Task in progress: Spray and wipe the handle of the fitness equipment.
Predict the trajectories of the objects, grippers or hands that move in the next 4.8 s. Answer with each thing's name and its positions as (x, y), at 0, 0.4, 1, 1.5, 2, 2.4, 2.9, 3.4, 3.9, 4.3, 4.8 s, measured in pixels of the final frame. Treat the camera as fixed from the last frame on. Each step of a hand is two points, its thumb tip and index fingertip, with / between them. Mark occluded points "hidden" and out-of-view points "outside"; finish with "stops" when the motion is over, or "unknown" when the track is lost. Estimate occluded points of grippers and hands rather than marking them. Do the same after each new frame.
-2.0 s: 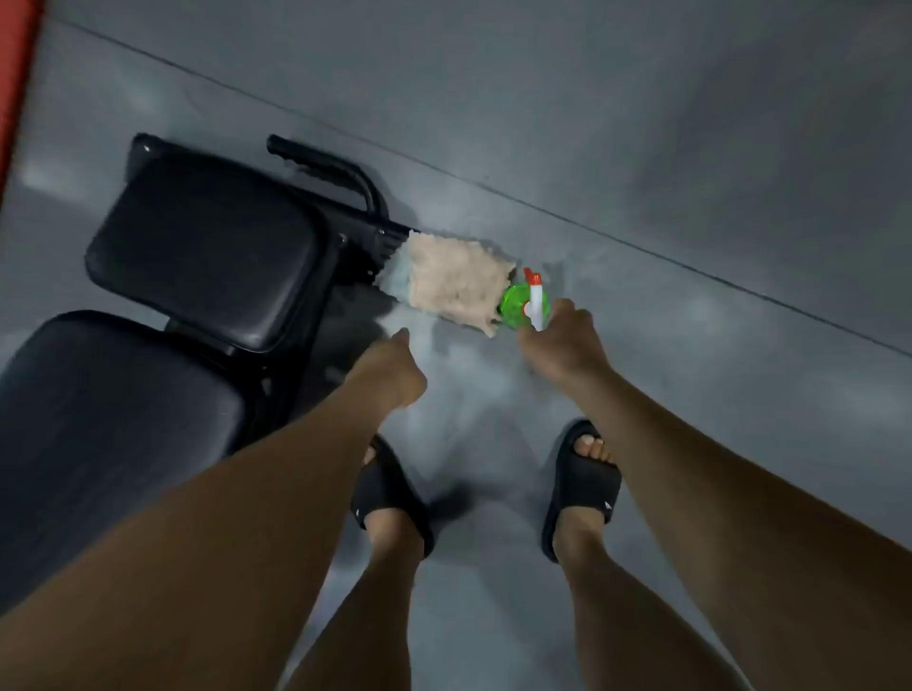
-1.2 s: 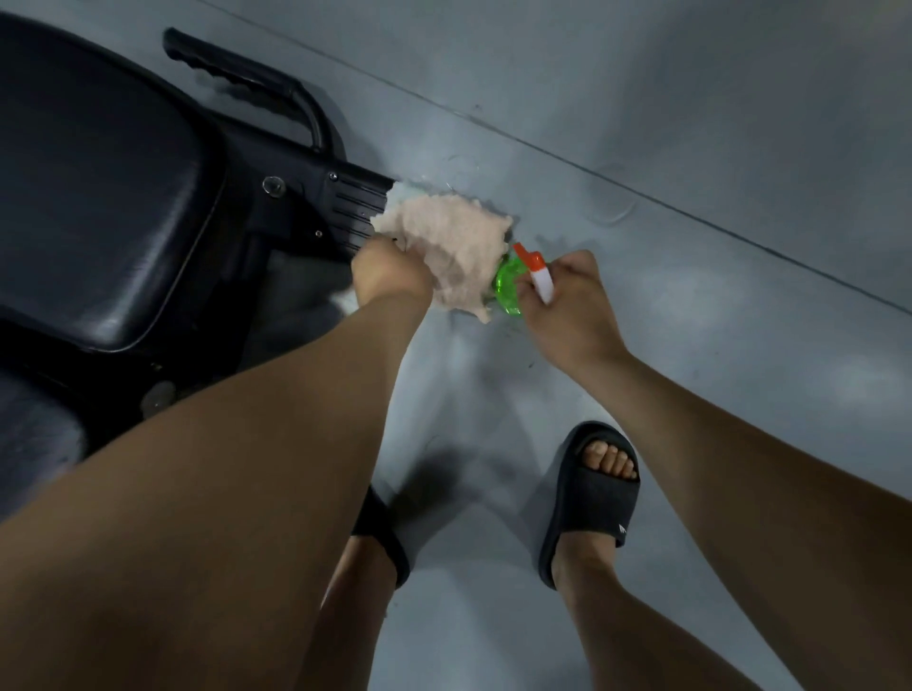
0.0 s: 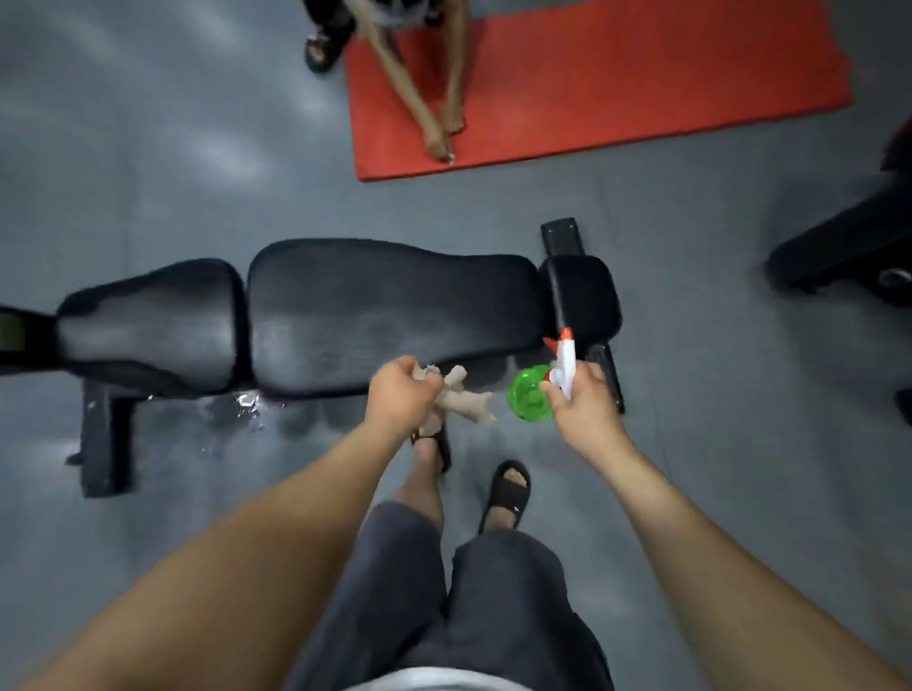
green spray bottle: (539, 389) (304, 417) outside outside outside outside outside outside outside outside outside
beige cloth: (456, 399) (194, 455) outside outside outside outside outside outside outside outside outside
light blue cloth: hidden (148, 447) hidden hidden hidden hidden hidden outside outside outside outside
left hand: (433, 373)/(417, 387) (180, 428)/(165, 429) outside outside outside outside outside outside outside outside outside
right hand: (549, 387)/(557, 383) (298, 384)/(301, 386) outside outside outside outside outside outside outside outside outside

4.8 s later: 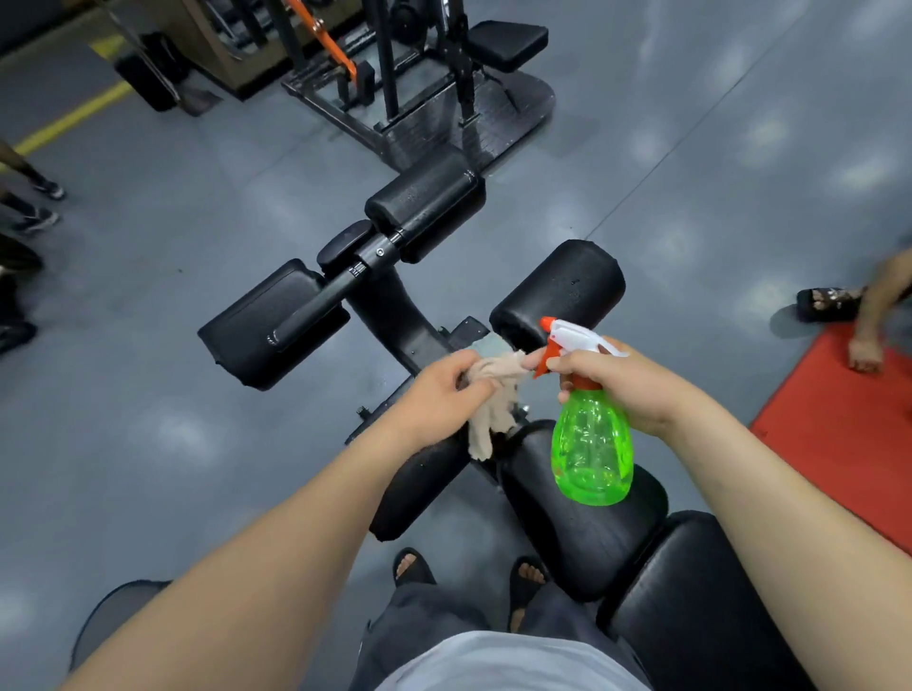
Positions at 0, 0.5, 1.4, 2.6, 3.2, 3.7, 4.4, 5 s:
green spray bottle: (591, 429) (456, 380) (401, 401) (498, 284) (523, 299) (580, 423) (551, 453) (545, 457)
beige cloth: (493, 395) (260, 390) (203, 407) hidden hidden (445, 358) (480, 383) (472, 363)
left hand: (492, 380)/(485, 386) (247, 358)/(264, 351) (202, 341)/(212, 367) (364, 262)/(373, 262) (375, 260)/(384, 257) (460, 305)/(462, 326) (483, 353)/(481, 354) (469, 333)/(472, 340)
right hand: (551, 366)/(530, 350) (387, 324)/(378, 311) (313, 354)/(309, 347) (458, 217)/(466, 218) (475, 209)/(486, 226) (551, 361)/(571, 383) (570, 451)/(567, 453) (541, 364)/(545, 375)

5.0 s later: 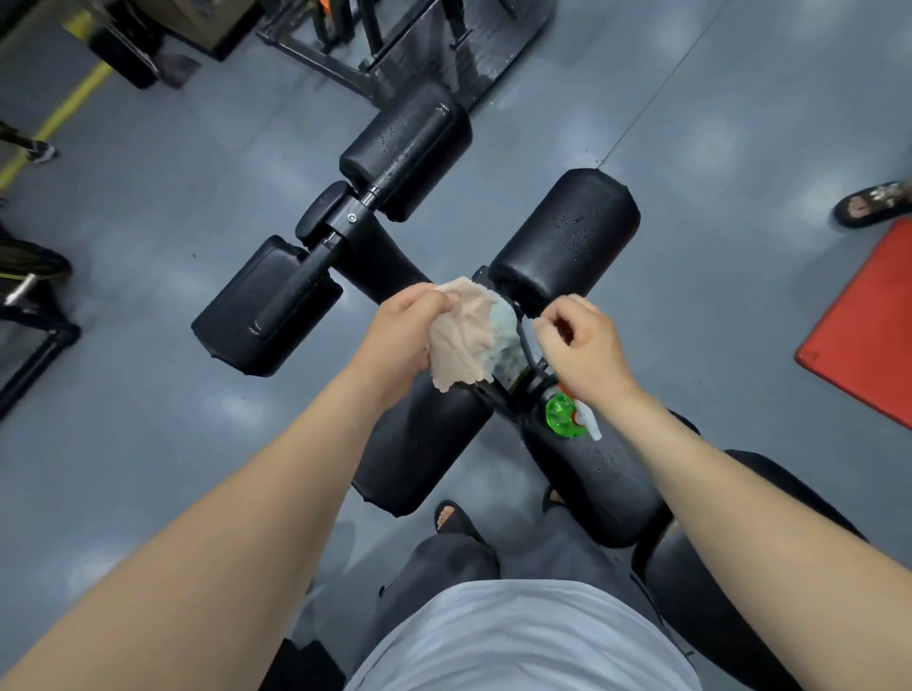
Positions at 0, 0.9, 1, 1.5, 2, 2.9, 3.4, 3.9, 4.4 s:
beige cloth: (462, 335) (285, 336) (279, 336) (301, 302) (315, 268) (336, 260) (334, 276) (319, 271) (289, 308)
left hand: (454, 302)/(460, 308) (238, 317)/(229, 306) (233, 315)/(227, 296) (249, 301)/(257, 315) (273, 225)/(274, 221) (341, 259)/(319, 263) (342, 261)/(323, 267) (317, 281)/(295, 280) (284, 319)/(270, 319)
right hand: (542, 325)/(547, 337) (299, 282)/(300, 285) (300, 318)/(301, 298) (330, 261)/(336, 264) (353, 268)/(364, 270) (332, 204)/(340, 207) (335, 199)/(346, 203) stops

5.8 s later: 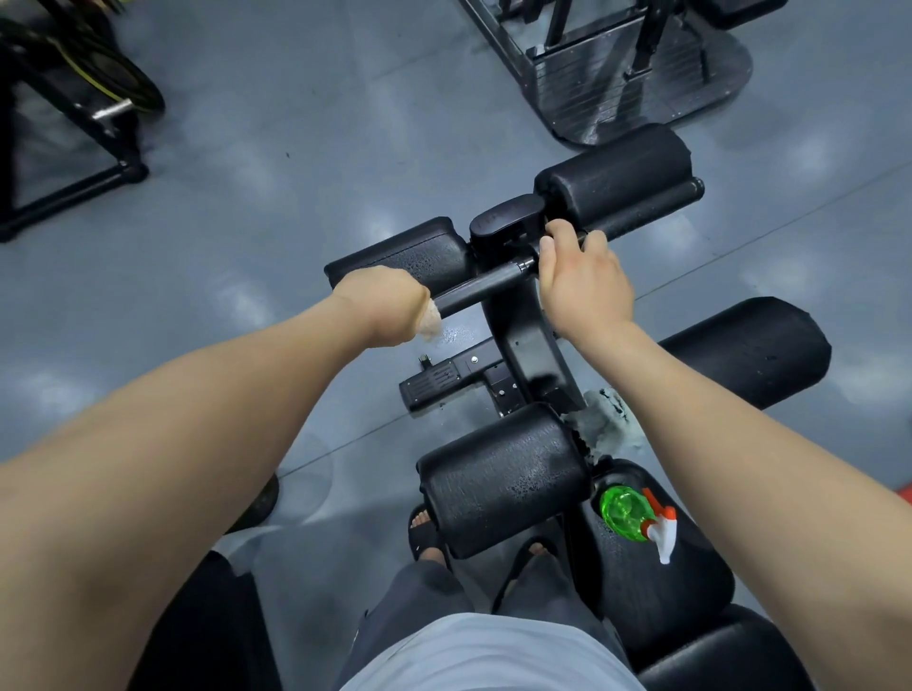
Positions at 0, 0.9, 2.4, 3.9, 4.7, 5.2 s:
beige cloth: (428, 319) (462, 318) (493, 319) (519, 303) (607, 272) (640, 219)
left hand: (402, 314)/(426, 335) (489, 267)/(466, 290) (518, 287)/(499, 272) (532, 275)/(522, 297) (614, 234)/(574, 258) (608, 181)/(609, 152)
right hand: (552, 242)/(557, 230) (552, 242)/(560, 231) (555, 241)/(555, 229) (552, 290)/(547, 252) (679, 269)/(685, 274) (703, 271)/(687, 251)

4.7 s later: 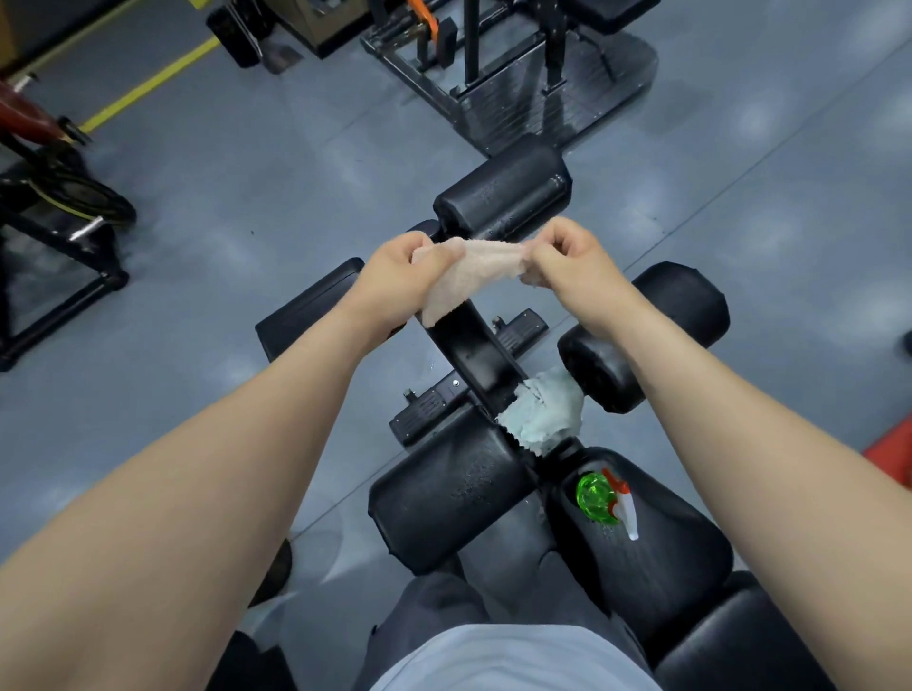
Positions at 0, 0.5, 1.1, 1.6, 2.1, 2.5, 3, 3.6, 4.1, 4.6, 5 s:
beige cloth: (466, 274) (495, 221) (511, 230) (516, 238) (552, 213) (573, 166) (509, 226) (468, 244) (509, 205) (465, 236) (533, 190)
left hand: (458, 240)/(434, 269) (453, 196)/(449, 170) (492, 237)/(492, 235) (520, 217)/(510, 196) (572, 181)/(569, 184) (571, 157)/(561, 173) (501, 207)/(479, 198) (429, 208)/(440, 218) (440, 226)/(445, 247) stops
right hand: (528, 256)/(535, 260) (567, 252)/(548, 238) (566, 250)/(558, 256) (590, 210)/(561, 183) (607, 241)/(590, 231) (598, 257)/(575, 246) (581, 244)/(561, 233) (475, 231)/(478, 227) (526, 179)/(540, 195) (475, 222)/(493, 236) (553, 184)/(554, 185)

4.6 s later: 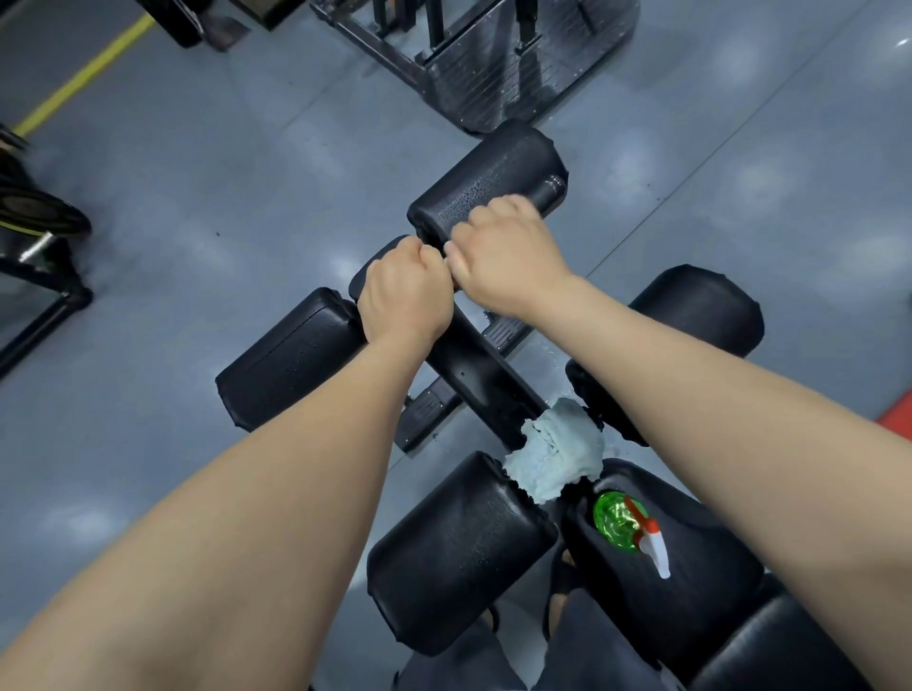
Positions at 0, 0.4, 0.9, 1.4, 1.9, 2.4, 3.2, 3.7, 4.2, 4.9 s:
green spray bottle: (626, 523) (626, 523) (626, 523) (626, 523) (626, 523) (626, 523) (624, 524) (658, 521) (591, 456) (548, 418)
beige cloth: (450, 259) (527, 197) (523, 224) (517, 234) (520, 342) (566, 398) (572, 492) (549, 523) (417, 588) (456, 528)
left hand: (414, 251)/(423, 274) (416, 250)/(426, 273) (418, 251)/(424, 277) (415, 243)/(419, 267) (452, 311)/(457, 305) (498, 350)/(510, 360) (565, 419)/(557, 433) (536, 447)/(505, 478) (512, 493)/(488, 481) (475, 397)/(491, 359)
right hand: (460, 244)/(484, 255) (551, 190)/(552, 188) (508, 225)/(483, 252) (520, 226)/(498, 243) (510, 336)/(520, 368) (599, 408)/(606, 416) (646, 553)/(647, 531) (670, 522)/(685, 522) (569, 426)/(603, 436) (511, 439)/(524, 409)

